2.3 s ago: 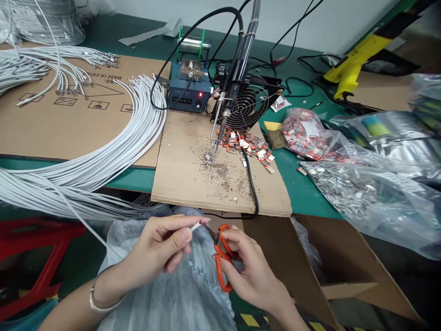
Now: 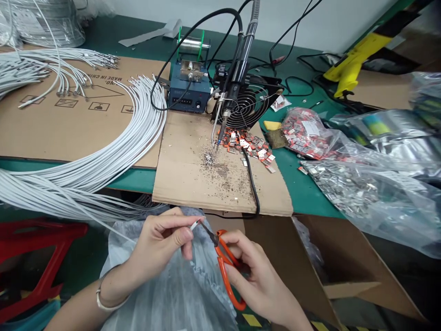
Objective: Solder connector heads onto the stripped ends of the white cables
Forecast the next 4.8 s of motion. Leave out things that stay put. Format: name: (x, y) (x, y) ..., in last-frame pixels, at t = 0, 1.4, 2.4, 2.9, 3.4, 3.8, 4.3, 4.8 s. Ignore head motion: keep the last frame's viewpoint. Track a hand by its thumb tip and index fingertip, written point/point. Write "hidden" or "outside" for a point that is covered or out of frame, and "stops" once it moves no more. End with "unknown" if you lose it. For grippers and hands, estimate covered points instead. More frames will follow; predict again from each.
orange-handled scissors: (225, 260) (226, 271) (226, 268) (229, 269) (282, 212) (303, 190) (313, 187) (313, 187)
white cable: (193, 226) (196, 232) (197, 233) (187, 243) (190, 221) (194, 222) (204, 227) (201, 221)
left hand: (195, 228)/(206, 218) (187, 232)/(206, 222) (194, 241)/(207, 228) (207, 240)/(172, 248) (190, 224)/(195, 227) (195, 220)/(196, 230) (205, 227)/(205, 236) (204, 229)/(203, 235)
right hand: (221, 259)/(218, 250) (219, 278)/(219, 267) (221, 268)/(217, 257) (221, 258)/(217, 251) unknown

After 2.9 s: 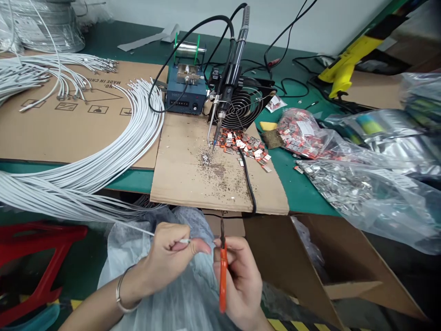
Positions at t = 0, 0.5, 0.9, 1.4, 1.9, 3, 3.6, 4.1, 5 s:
orange-handled scissors: (223, 265) (273, 214) (298, 189) stops
white cable: (184, 241) (186, 220) (191, 220) (200, 226) (197, 219) (191, 231) (186, 230) (187, 215) (193, 178)
left hand: (203, 238)/(170, 246) (186, 221)/(192, 225) (191, 218)/(192, 228) (201, 225)/(201, 234) (201, 227)/(199, 233) (195, 232)/(197, 247) (190, 231)/(189, 256) (190, 217)/(190, 224) unknown

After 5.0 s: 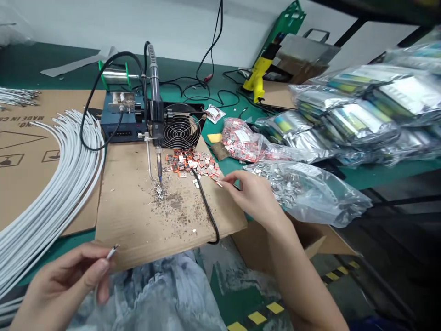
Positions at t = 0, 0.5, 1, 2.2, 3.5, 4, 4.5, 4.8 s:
white cable: (141, 233) (144, 208) (155, 200) (157, 194) stops
orange and silver USB connector: (220, 183) (217, 183) (218, 182) (164, 186) stops
right hand: (223, 183)/(222, 186) (217, 185)/(221, 187) (221, 183)/(224, 186) (161, 186)/(165, 186) stops

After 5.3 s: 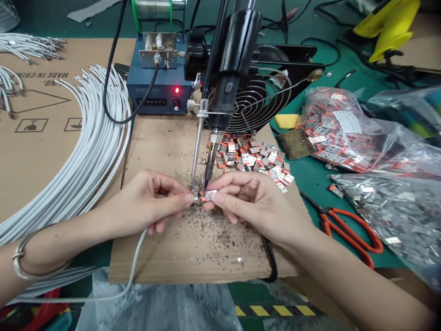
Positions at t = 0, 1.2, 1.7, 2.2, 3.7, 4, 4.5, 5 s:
right hand: (206, 197)/(208, 194) (207, 195)/(209, 194) (204, 197)/(208, 193) (206, 198)/(208, 194) (206, 199)/(209, 198) (207, 201)/(211, 199) (208, 204)/(210, 198) (206, 206)/(209, 198)

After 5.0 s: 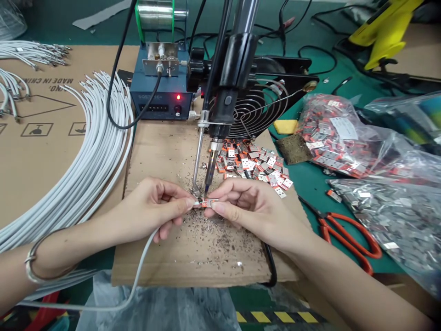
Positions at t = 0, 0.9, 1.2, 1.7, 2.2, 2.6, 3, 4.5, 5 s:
white cable: (195, 204) (194, 206) (196, 212) (206, 262) hidden hidden hidden hidden hidden
orange and silver USB connector: (210, 203) (208, 206) (210, 212) (230, 263) hidden hidden hidden hidden hidden
left hand: (197, 202)/(195, 212) (196, 203)/(193, 214) (200, 210)/(196, 221) (219, 272)/(199, 265) outside/(174, 320) (25, 214)/(38, 200) outside/(3, 219) outside outside
right hand: (206, 211)/(210, 203) (203, 211)/(207, 205) (207, 217)/(207, 212) (231, 273)/(226, 259) (359, 245)/(340, 227) (349, 290)/(326, 262) (336, 314)/(317, 291) outside outside

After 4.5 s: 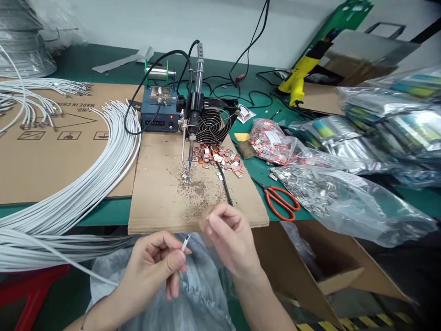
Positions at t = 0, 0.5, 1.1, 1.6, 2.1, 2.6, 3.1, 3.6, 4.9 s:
white cable: (185, 245) (184, 251) (181, 249) (182, 270) (176, 262) (180, 251) (175, 244) (179, 240) (185, 175)
left hand: (186, 249)/(182, 258) (183, 254)/(184, 264) (189, 256)/(177, 263) (182, 265)/(182, 287) (177, 262)/(180, 272) (178, 255)/(179, 265) (179, 250)/(175, 260) (180, 243)/(177, 251) (190, 174)/(187, 181)
right hand: (203, 223)/(205, 233) (183, 249)/(183, 249) (184, 245)/(187, 260) (183, 267)/(188, 277) (196, 239)/(195, 244) (177, 249)/(183, 254) (190, 231)/(195, 234) (198, 230)/(199, 231) (191, 172)/(193, 173)

